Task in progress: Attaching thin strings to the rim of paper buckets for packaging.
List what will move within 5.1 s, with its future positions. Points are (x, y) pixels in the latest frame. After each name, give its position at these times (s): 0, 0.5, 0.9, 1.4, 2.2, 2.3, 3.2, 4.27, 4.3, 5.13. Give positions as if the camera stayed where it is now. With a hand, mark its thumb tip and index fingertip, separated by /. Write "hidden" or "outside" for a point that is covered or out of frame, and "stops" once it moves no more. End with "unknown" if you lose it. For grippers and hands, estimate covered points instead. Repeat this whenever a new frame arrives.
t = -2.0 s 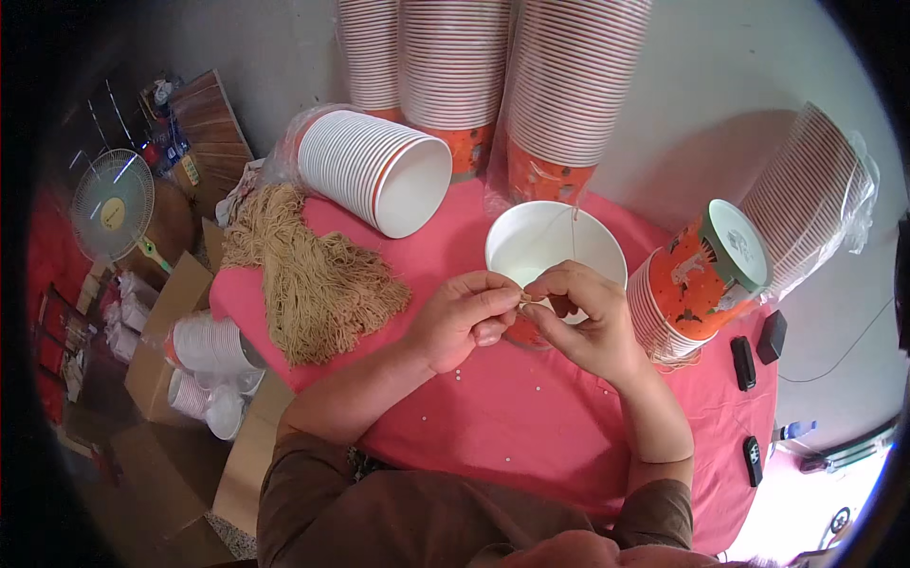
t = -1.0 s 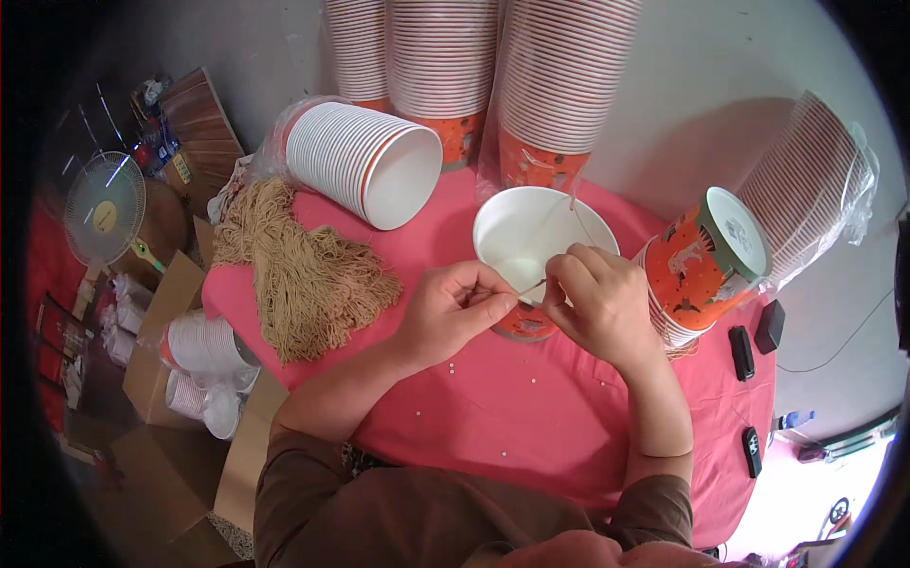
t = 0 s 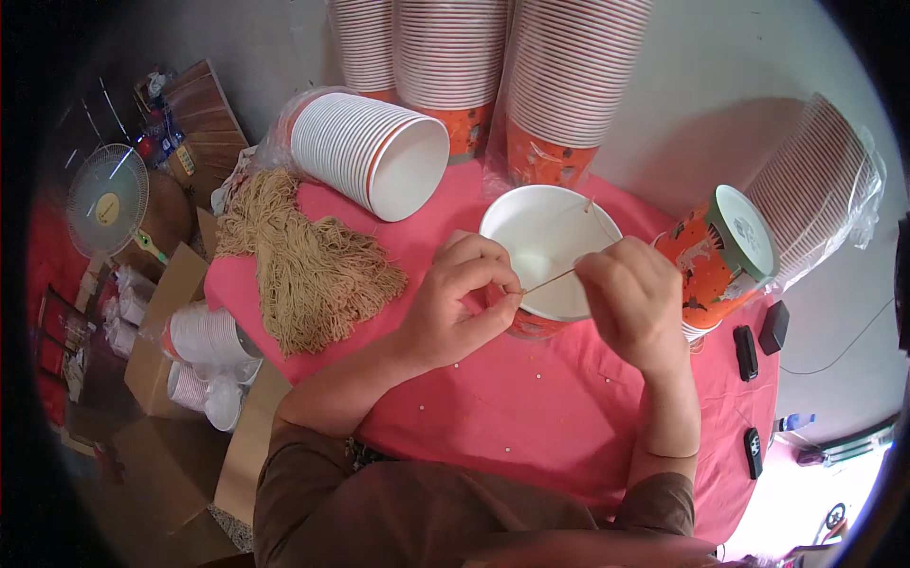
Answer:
orange paper bucket: (547, 258) (549, 260) (549, 259) (537, 274) (595, 299) (651, 262) (728, 243) (703, 253) stops
thin tan string: (556, 278) (587, 257) (605, 251) (597, 251) hidden hidden (692, 297) hidden hidden hidden
left hand: (512, 301)/(509, 294) (509, 307)/(504, 303) (513, 319)/(520, 288) (479, 268)/(470, 244) (466, 222)/(480, 222) (478, 234)/(485, 232) (472, 239)/(475, 234) (427, 199)/(423, 185) (417, 190)/(411, 174) (381, 196)/(371, 193)
right hand: (585, 284)/(587, 268) (637, 234)/(642, 228) (641, 235)/(646, 230) (647, 271)/(652, 266) (702, 281)/(703, 236) (781, 227)/(774, 190) (797, 228)/(787, 239) (793, 243)/(796, 232) (799, 243)/(806, 228) (513, 303)/(523, 290)

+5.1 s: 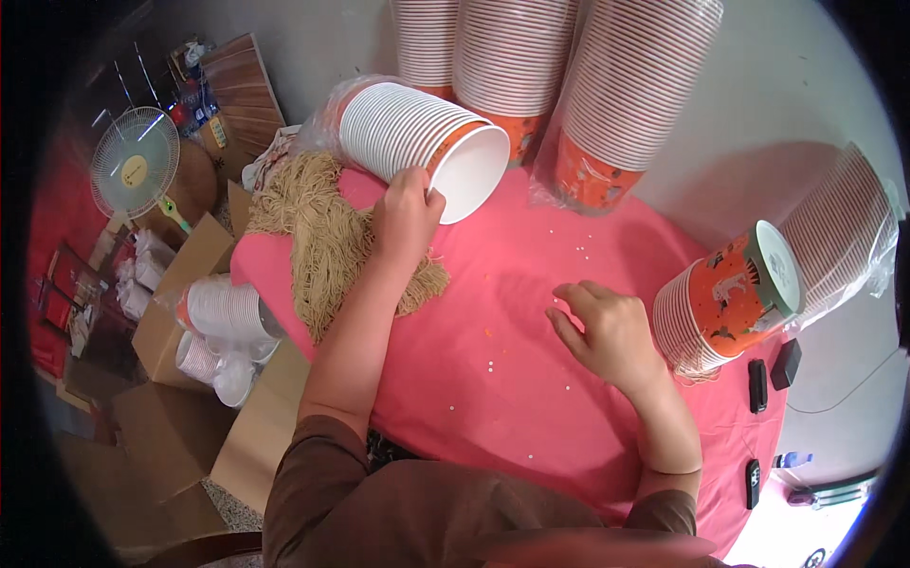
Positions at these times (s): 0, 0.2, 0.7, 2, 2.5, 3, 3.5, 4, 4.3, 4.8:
orange paper bucket: (465, 170) (479, 182) (563, 247) (598, 277) (600, 277) (608, 270) stops
thin tan string: hidden hidden hidden hidden (453, 249) (549, 316) (556, 307) stops
left hand: (429, 192)/(420, 188) (446, 200)/(436, 192) (512, 235)/(504, 198) (424, 245)/(423, 241) (439, 245)/(437, 240) (533, 317)/(536, 306) (543, 315)/(535, 311) stops
right hand: (556, 314)/(567, 303) (557, 318)/(566, 304) (581, 307)/(576, 290) (575, 332)/(575, 315) (573, 332)/(578, 319) (577, 318)/(583, 306) (590, 309)/(592, 294) (590, 300)/(590, 295) (591, 303)/(588, 297) (585, 299)/(574, 292)

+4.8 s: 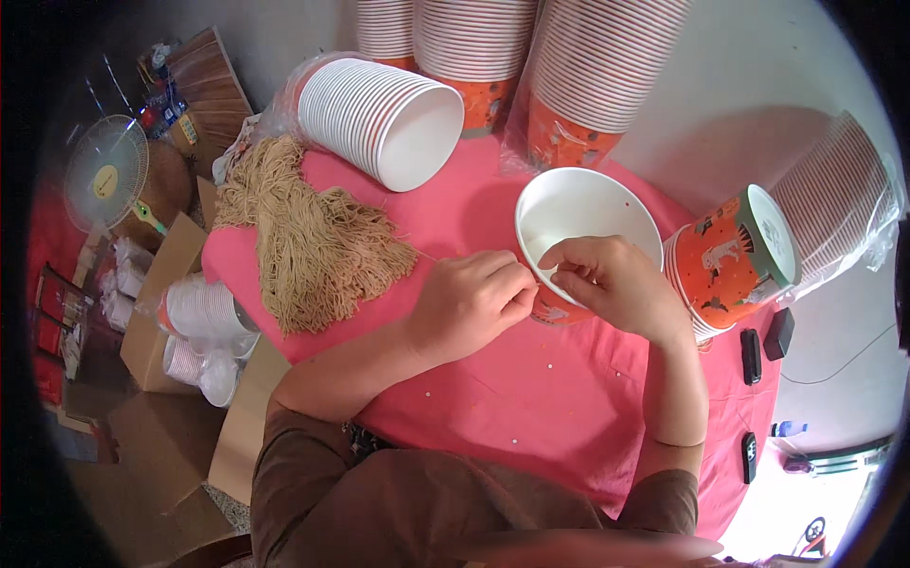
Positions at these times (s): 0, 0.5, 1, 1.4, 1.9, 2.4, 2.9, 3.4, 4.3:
thin tan string: (539, 285) (540, 285) (537, 282) (538, 282) (547, 277) (603, 261) (617, 293) (580, 301) (531, 275)
left hand: (523, 287)/(511, 290) (527, 290)/(514, 293) (524, 287)/(510, 290) (528, 286)/(514, 289) (535, 292)/(526, 280) (495, 275)/(495, 261) (488, 264)/(511, 265) (503, 271)/(509, 269) (493, 237)/(511, 225)
right hand: (563, 274)/(552, 266) (555, 275)/(547, 276) (559, 276)/(552, 276) (557, 279)/(545, 276) (564, 282)/(557, 279) (727, 240)/(729, 233) (859, 324)/(857, 317) (615, 321)/(621, 294) (596, 301)/(598, 291)

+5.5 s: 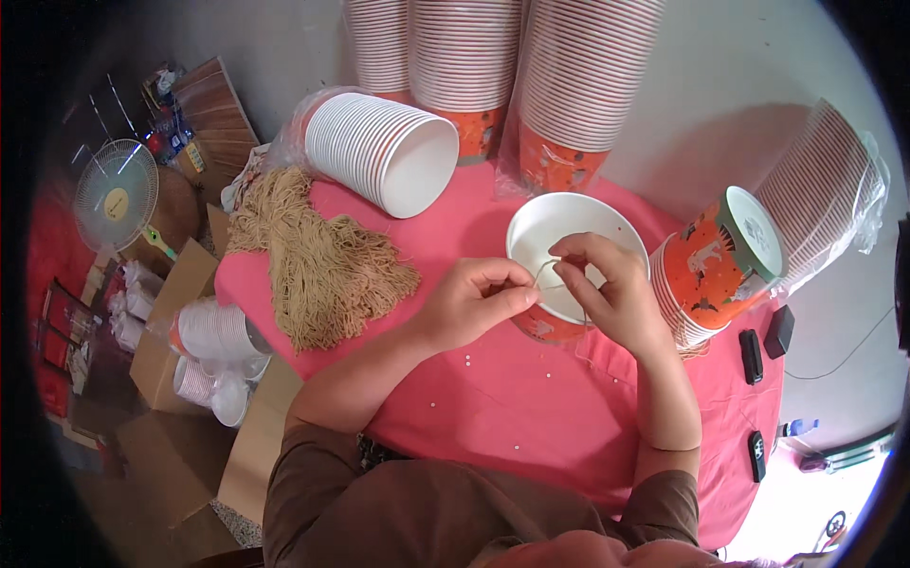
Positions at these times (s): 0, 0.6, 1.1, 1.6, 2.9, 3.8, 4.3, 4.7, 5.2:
thin tan string: (545, 268) (531, 319) (551, 299) (539, 327) (536, 332) (534, 343) (540, 341) (537, 284) (549, 273)
left hand: (532, 293)/(536, 296) (521, 283)/(532, 290) (514, 284)/(523, 280) (523, 293)/(533, 289) (533, 304)/(533, 298) (510, 278)/(520, 283) (523, 287)/(531, 285) (519, 285)/(526, 279) (526, 290)/(530, 289)
right hand: (561, 270)/(563, 260) (555, 288)/(557, 276) (578, 281)/(580, 273) (547, 292)/(550, 282) (543, 298)/(553, 317) (538, 296)/(542, 285) (543, 291)/(547, 281) (553, 288)/(559, 278) (571, 275)/(575, 264)

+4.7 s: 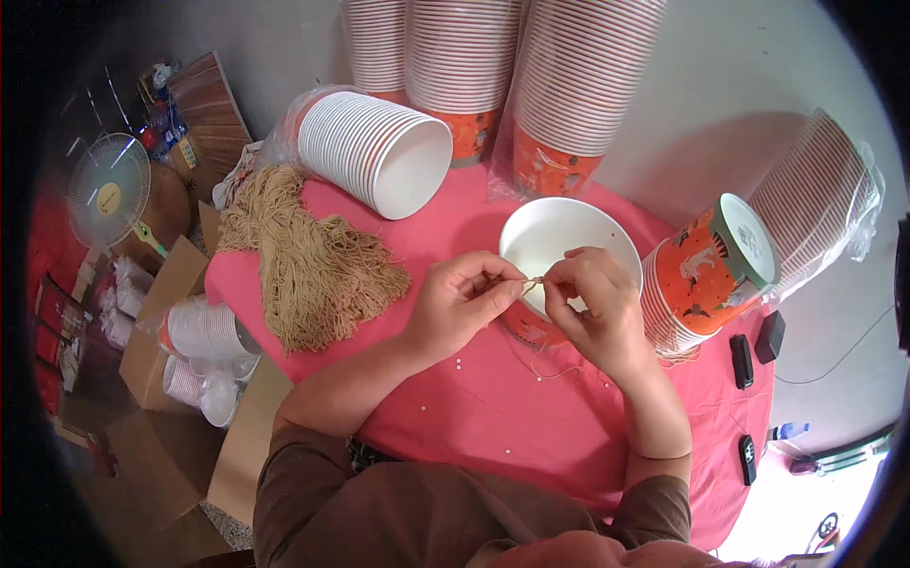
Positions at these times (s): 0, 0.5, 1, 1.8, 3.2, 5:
orange paper bucket: (569, 266) (567, 265) (567, 265) (567, 271) (534, 249) (533, 254)
thin tan string: (532, 288) (543, 278) (537, 301) (587, 270) (560, 252) (541, 246)
left hand: (513, 289)/(520, 284) (521, 295)/(524, 293) (527, 306)/(531, 290) (516, 297)/(517, 289) (516, 317)/(521, 295) (519, 323)/(525, 321)
right hand: (547, 293)/(554, 283) (566, 280)/(570, 269) (552, 316)/(550, 289) (647, 249)/(656, 244) (647, 290)/(636, 280) (529, 334)/(520, 291)

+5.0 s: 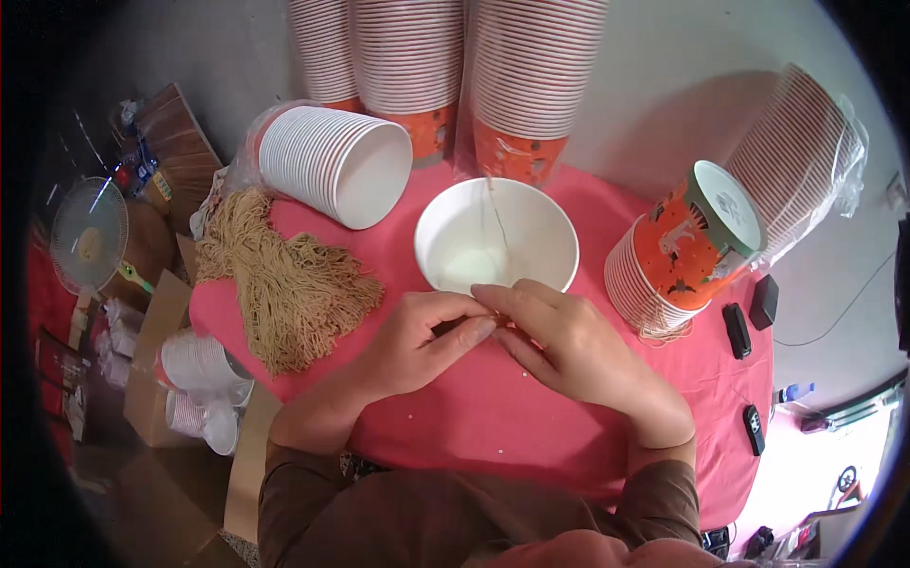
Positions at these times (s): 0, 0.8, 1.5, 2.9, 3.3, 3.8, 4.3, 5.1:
orange paper bucket: (496, 251) (495, 253) (503, 250) (545, 245) (543, 245) (541, 245) (534, 277) (535, 284)
thin tan string: (503, 241) (487, 252) (489, 262) (555, 234) (546, 232) (543, 237) (476, 315) (497, 304)
left hand: (490, 323)/(497, 321) (485, 318)/(489, 318) (480, 315)/(483, 301) (486, 319)/(497, 305) (483, 289)/(483, 265) (488, 296)/(482, 286) (421, 242)/(427, 245) (489, 325)/(496, 316)
right hand: (500, 334)/(485, 292) (519, 305)/(512, 298) (544, 299)/(542, 291) (530, 328)/(526, 318) (526, 313)/(518, 296) (524, 306)/(519, 289) (525, 350)/(511, 325) (509, 304)/(489, 286)

